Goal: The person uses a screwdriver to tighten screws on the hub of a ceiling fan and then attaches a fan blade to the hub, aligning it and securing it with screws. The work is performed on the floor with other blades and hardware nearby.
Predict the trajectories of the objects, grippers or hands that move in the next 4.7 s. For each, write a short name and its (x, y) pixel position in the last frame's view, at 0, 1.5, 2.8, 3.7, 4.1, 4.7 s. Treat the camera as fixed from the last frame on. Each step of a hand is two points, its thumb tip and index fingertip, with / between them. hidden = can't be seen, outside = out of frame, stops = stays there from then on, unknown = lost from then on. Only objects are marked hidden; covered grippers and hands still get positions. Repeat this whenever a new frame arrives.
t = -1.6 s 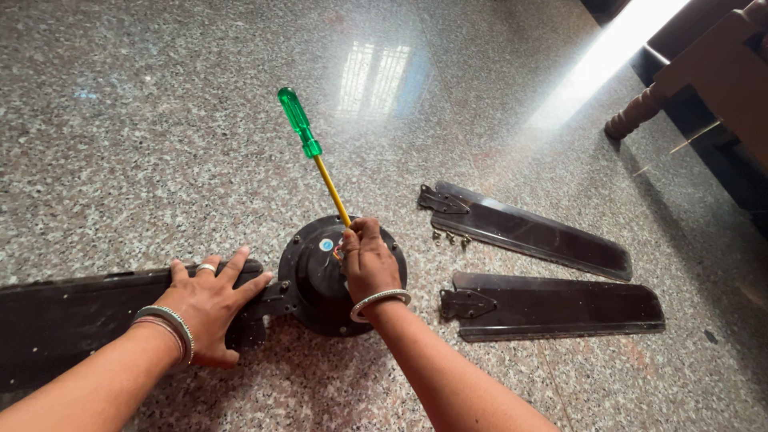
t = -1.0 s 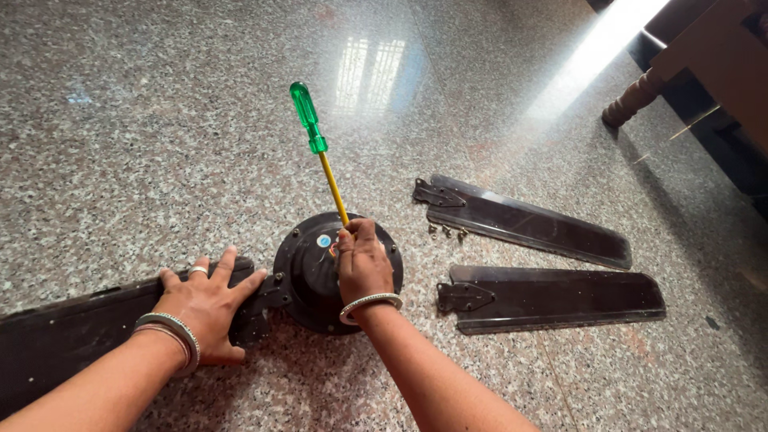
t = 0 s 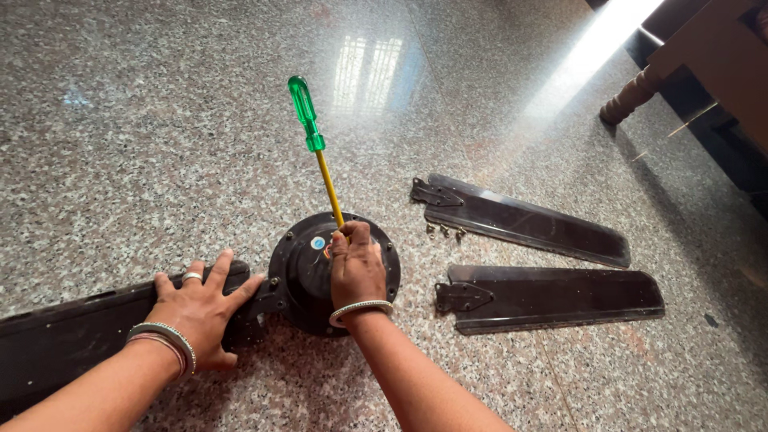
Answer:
green-handled screwdriver with yellow shaft: (325, 173) (325, 172) (308, 160) (220, 186) (242, 222) (236, 227)
dark brown fan blade: (102, 342) (117, 349) (162, 352) stops
small metal screw: hidden hidden (317, 230) (278, 253) (277, 256) (279, 267)
left hand: (232, 365)/(260, 277) (244, 366)/(260, 277) (273, 273)/(259, 233) (238, 212)/(234, 216) (269, 246)/(254, 236) (268, 259)/(247, 242)
right hand: (336, 235)/(343, 235) (333, 235)/(339, 235) (319, 233)/(324, 232) (278, 257)/(283, 251) (277, 261)/(279, 252) (277, 272)/(280, 260)

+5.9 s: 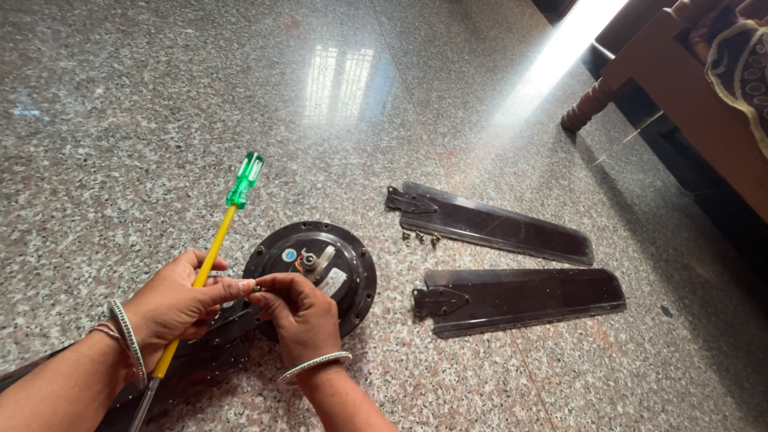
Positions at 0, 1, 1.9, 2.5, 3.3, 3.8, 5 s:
green-handled screwdriver with yellow shaft: (214, 250) (221, 255) (221, 258) (220, 258) (217, 262) (217, 259) (204, 216)
dark brown fan blade: (120, 382) (87, 374) (81, 379) (82, 381) (82, 380) (79, 382) (61, 388)
small metal screw: (258, 289) (247, 297) (244, 298) hidden hidden hidden (247, 319)
left hand: (247, 280)/(226, 268) (231, 285)/(223, 284) (230, 289)/(223, 289) (227, 289)/(218, 289) (225, 292)/(213, 294) (225, 294)/(214, 294) (201, 235)/(212, 244)
right hand: (259, 292)/(259, 283) (267, 306)/(269, 309) (257, 312)/(260, 309) (260, 318)/(260, 308) (257, 313)/(261, 311) (257, 312)/(260, 308) (248, 280)/(249, 267)

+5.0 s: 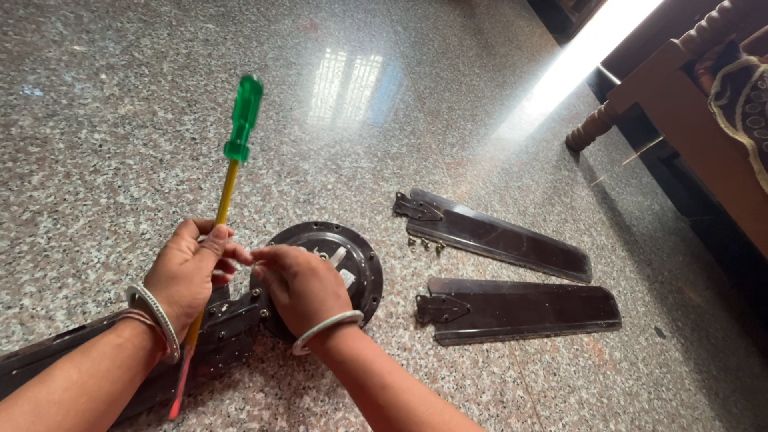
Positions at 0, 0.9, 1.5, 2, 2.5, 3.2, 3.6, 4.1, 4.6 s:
green-handled screwdriver with yellow shaft: (223, 210) (264, 171) (258, 182) (256, 188) (259, 191) (234, 204) (232, 210) (231, 219) (228, 221)
left hand: (219, 228)/(228, 237) (270, 217)/(277, 206) (267, 227)/(276, 211) (266, 232)/(275, 217) (267, 237)/(276, 222) (254, 250)/(250, 229) (250, 253)/(244, 231) (249, 266)/(250, 244) (248, 266)/(252, 242)
right hand: (263, 275)/(263, 263) (261, 257)/(261, 241) (264, 257)/(266, 235) (262, 260)/(265, 240) (265, 264)/(268, 249) (251, 275)/(264, 261) (252, 279)/(263, 261) (246, 282)/(256, 276) (247, 282)/(254, 272)

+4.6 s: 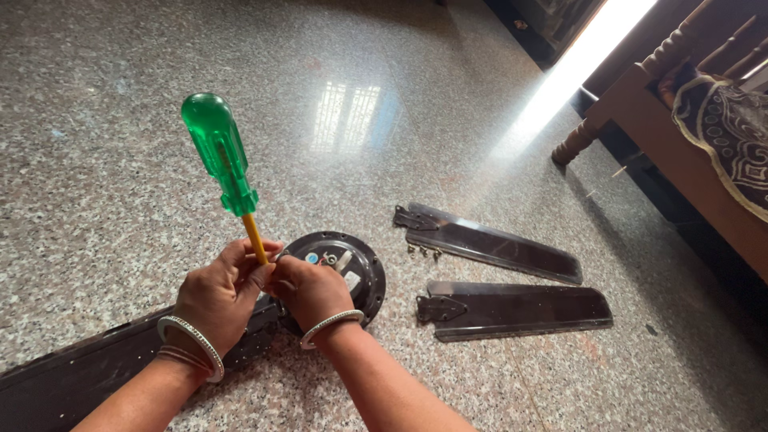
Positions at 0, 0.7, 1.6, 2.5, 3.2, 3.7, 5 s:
green-handled screwdriver with yellow shaft: (252, 229) (244, 233) (249, 244) (248, 239) (260, 228) (265, 233) (261, 244)
left hand: (270, 266)/(272, 246) (276, 271)/(273, 236) (275, 276)/(272, 252) (275, 273)/(266, 240) (274, 267)/(275, 243) (275, 272)/(275, 250) (284, 275)/(287, 245)

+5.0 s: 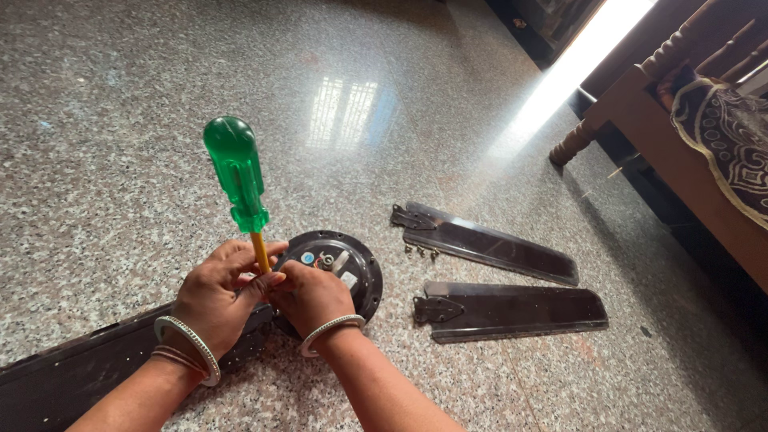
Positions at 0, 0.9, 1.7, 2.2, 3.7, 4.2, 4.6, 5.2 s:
green-handled screwdriver with yellow shaft: (258, 244) (286, 244) (268, 235) (263, 228) (268, 228) (268, 227) (265, 234) (254, 240)
left hand: (281, 276)/(285, 245) (281, 281)/(284, 257) (282, 276)/(284, 247) (275, 272)/(275, 258) (277, 277)/(282, 260) (279, 278)/(287, 262) (257, 350)/(253, 278) (205, 397)/(225, 283)
right hand: (265, 293)/(278, 284) (272, 293)/(285, 278) (270, 291)/(282, 281) (270, 291)/(270, 280) (286, 305)/(291, 272) (283, 268)/(285, 223) (250, 262)/(245, 255) (247, 271)/(245, 259)

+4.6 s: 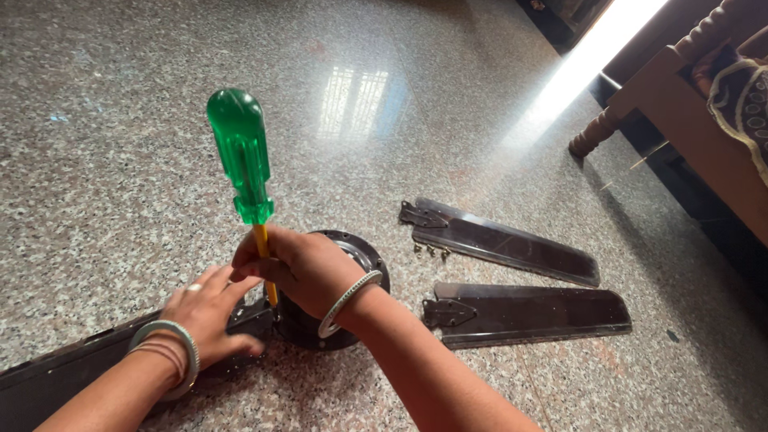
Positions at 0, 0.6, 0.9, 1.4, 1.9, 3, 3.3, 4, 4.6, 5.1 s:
green-handled screwdriver with yellow shaft: (260, 235) (249, 242) (256, 246) (247, 250) (214, 275) (247, 247) (282, 230) (312, 157) (344, 265) (352, 273)
dark brown fan blade: (112, 368) (112, 368) (112, 368) (112, 368) (112, 368) (112, 368) (112, 368) (111, 374) (105, 365) (119, 296)
left hand: (258, 352)/(254, 278) (206, 400)/(226, 283) (210, 395)/(225, 284) (209, 395)/(224, 286) (207, 399)/(216, 297) (209, 400)/(223, 292) (211, 401)/(226, 288) (207, 406)/(226, 293) (218, 389)/(223, 290) (295, 342)/(288, 271)
right hand: (245, 266)/(240, 258) (242, 275)/(240, 262) (242, 277)/(251, 264) (236, 283)/(247, 270) (171, 290)/(204, 313) (231, 234)/(239, 261) (239, 224)/(263, 265) (306, 171)/(296, 180) (322, 270)/(330, 268) (340, 280)/(346, 280)

